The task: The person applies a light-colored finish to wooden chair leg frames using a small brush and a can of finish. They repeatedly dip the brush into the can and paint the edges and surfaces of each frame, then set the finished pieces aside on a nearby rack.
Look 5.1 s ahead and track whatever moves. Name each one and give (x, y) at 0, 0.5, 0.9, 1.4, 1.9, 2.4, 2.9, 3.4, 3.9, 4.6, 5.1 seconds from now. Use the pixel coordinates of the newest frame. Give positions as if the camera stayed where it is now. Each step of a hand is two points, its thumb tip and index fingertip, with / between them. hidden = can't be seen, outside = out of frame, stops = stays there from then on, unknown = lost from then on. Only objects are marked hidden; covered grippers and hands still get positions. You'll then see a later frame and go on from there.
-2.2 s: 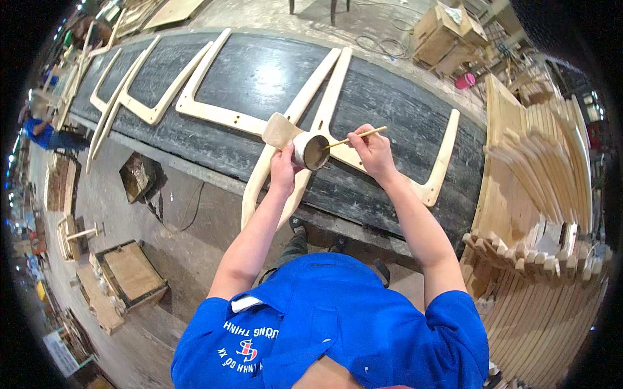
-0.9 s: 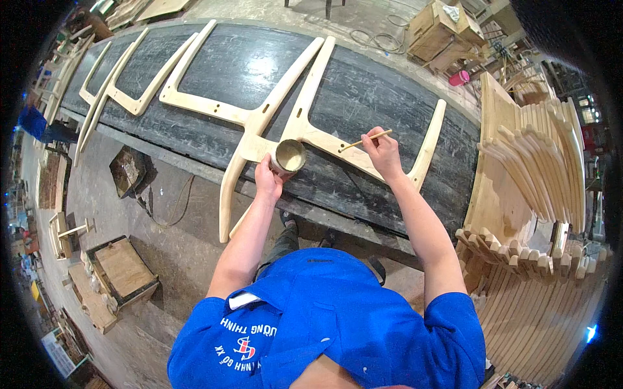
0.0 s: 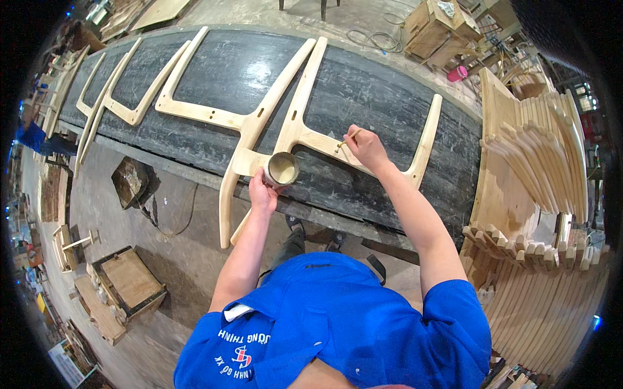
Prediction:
small can with flat wooden paddle: (281, 169) (293, 161) (353, 161) (387, 165) (396, 170) (340, 186) (337, 189) (338, 189) (339, 190) (344, 209) (339, 205)
thin wooden brush: (349, 138) (360, 148) (404, 159) (440, 183) (451, 184) (432, 181) (435, 175) (425, 171) (428, 173) (425, 192) (422, 187)
left hand: (261, 167)/(272, 163) (272, 156)/(278, 153) (334, 145)/(337, 141) (371, 151)/(377, 149) (382, 159)/(387, 159) (322, 181)/(333, 178) (320, 186)/(330, 181) (321, 186)/(331, 181) (321, 188)/(330, 183) (327, 208)/(333, 200) (322, 200)/(330, 195)
right hand: (345, 136)/(354, 137) (360, 149)/(359, 147) (403, 153)/(400, 158) (449, 182)/(446, 181) (461, 182)/(458, 185) (432, 178)/(435, 180) (435, 172)/(437, 175) (424, 169)/(426, 170) (429, 174)/(430, 174) (431, 191)/(429, 191) (421, 187)/(423, 187)

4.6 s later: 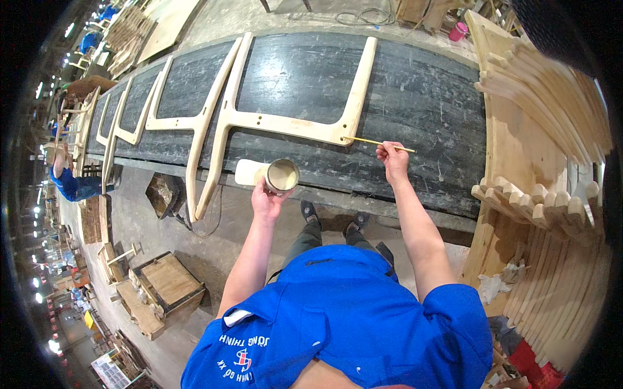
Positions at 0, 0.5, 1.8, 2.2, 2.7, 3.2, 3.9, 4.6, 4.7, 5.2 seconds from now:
small can with flat wooden paddle: (281, 176) (277, 173) (273, 131) (267, 151) (292, 143) (276, 199) (319, 184) (302, 182) (296, 177) (314, 151)
thin wooden brush: (378, 143) (356, 135) (555, 69) (553, 45) (555, 134) (502, 271) (479, 263) (487, 187) (484, 181) (350, 144)
h-shaped wooden chair side frame: hidden hidden hidden hidden hidden (494, 74) (424, 128) (407, 144) stops
left hand: (259, 177)/(271, 170) (256, 171)/(268, 165) (255, 130)/(270, 123) (249, 155)/(261, 144) (271, 142)/(287, 134) (257, 198)/(272, 191) (299, 181)/(314, 174) (283, 180)/(297, 172) (277, 174)/(290, 168) (294, 140)/(301, 136)
right hand: (385, 141)/(385, 141) (354, 135)/(359, 135) (565, 56)/(557, 54) unknown

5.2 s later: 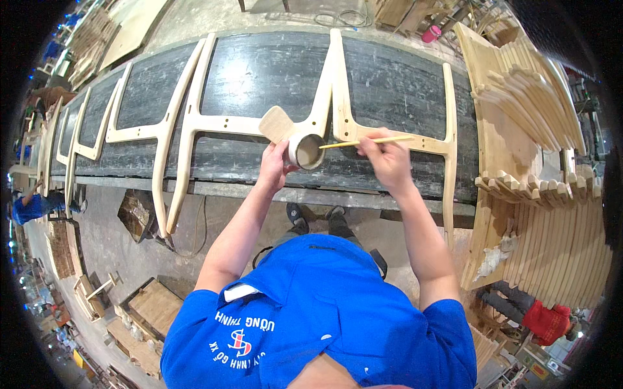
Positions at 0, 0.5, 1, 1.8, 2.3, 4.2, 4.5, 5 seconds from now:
small can with flat wooden paddle: (307, 151) (318, 135) (326, 127) (292, 154) (283, 167) (287, 177) (280, 183) (291, 181)
thin wooden brush: (362, 142) (363, 120) (376, 120) (371, 116) (360, 116) (358, 125) (363, 125) (383, 134)
left hand: (285, 139)/(290, 135) (295, 123)/(301, 120) (303, 121)/(310, 117) (270, 155)/(280, 150) (262, 170)/(273, 162) (266, 178)/(275, 172) (261, 183)/(269, 177) (269, 180)/(276, 176)
right hand: (363, 141)/(363, 142) (361, 112)/(360, 121) (384, 114)/(383, 116) (367, 114)/(374, 117) (356, 115)/(363, 115) (355, 125)/(358, 123) (359, 123)/(366, 128) (383, 130)/(382, 133)

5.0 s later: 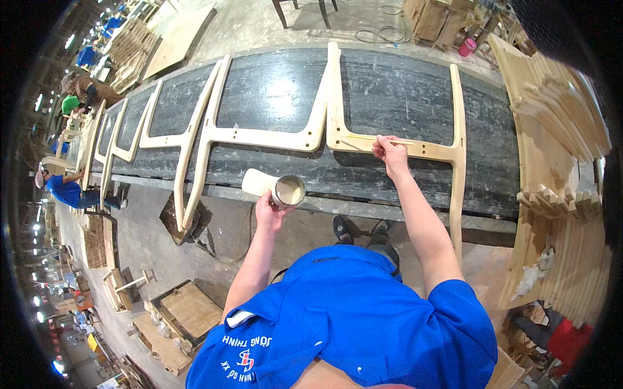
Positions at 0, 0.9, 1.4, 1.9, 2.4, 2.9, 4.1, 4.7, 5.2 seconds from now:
small can with flat wooden paddle: (288, 192) (297, 195) (313, 171) (379, 152) (415, 150) (369, 168) (359, 180) (414, 155) (452, 152)
thin wooden brush: (379, 140) (350, 145) (369, 137) (428, 155) (447, 162) (448, 143) (429, 135) (464, 146) (490, 152)
left hand: (266, 190)/(275, 186) (277, 195)/(286, 189) (295, 167)/(302, 164) (359, 142)/(365, 140) (397, 139)/(406, 139) (353, 163)/(361, 160) (342, 177)/(351, 173) (397, 146)/(398, 142) (437, 144)/(436, 137)
right hand: (378, 135)/(377, 138) (349, 145)/(348, 144) (372, 131)/(370, 134) (437, 150)/(432, 153) (460, 157)/(455, 161) (448, 140)/(450, 145) (427, 134)/(430, 134) (461, 147)/(459, 148) (495, 143)/(492, 149)

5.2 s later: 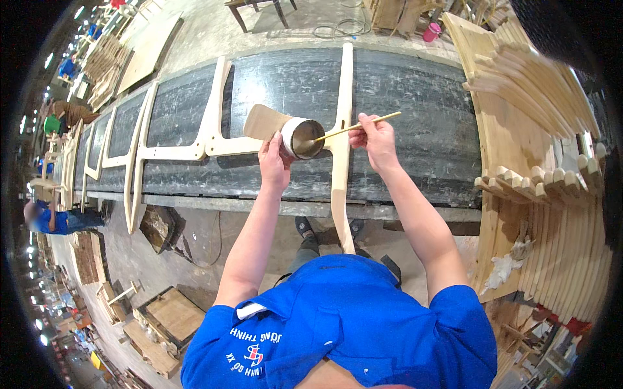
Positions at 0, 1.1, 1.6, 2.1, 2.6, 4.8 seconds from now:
small can with flat wooden paddle: (303, 138) (311, 154) (290, 184) (284, 187) (274, 190) (306, 229)
thin wooden brush: (354, 127) (362, 111) (349, 110) (343, 116) (349, 118) hidden
left hand: (275, 134)/(280, 126) (291, 153)/(297, 150) (269, 186)/(278, 179) (264, 188)/(271, 181) (253, 192)/(261, 185) (288, 227)/(292, 216)
right hand: (361, 114)/(358, 123) (360, 107)/(366, 109) (344, 111)/(351, 111) (340, 115)/(346, 116) (346, 121)/(347, 118) unknown

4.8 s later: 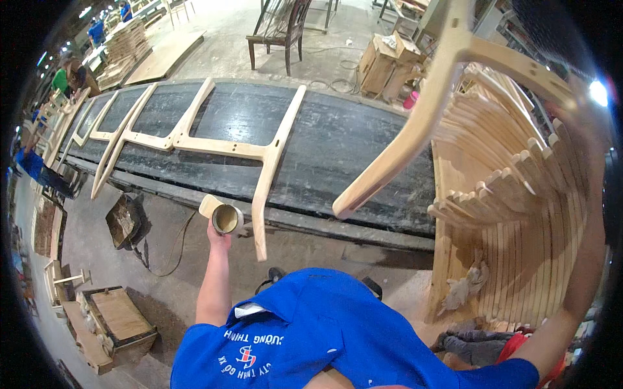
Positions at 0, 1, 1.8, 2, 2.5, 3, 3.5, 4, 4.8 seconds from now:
small can with flat wooden paddle: (227, 219) (245, 220) (310, 155) (306, 150) (296, 143) (297, 147) (277, 176) (275, 177) (280, 169)
thin wooden brush: hidden hidden (347, 145) (342, 142) (335, 143) (338, 138) (318, 130) (310, 134) (319, 133)
left hand: (212, 212)/(218, 204) (230, 208)/(238, 204) (291, 142)/(296, 145) (286, 137)/(291, 141) (275, 134)/(286, 138) (278, 142)/(288, 147) (259, 173)/(268, 175) (255, 175)/(263, 176) (263, 166)/(271, 168)

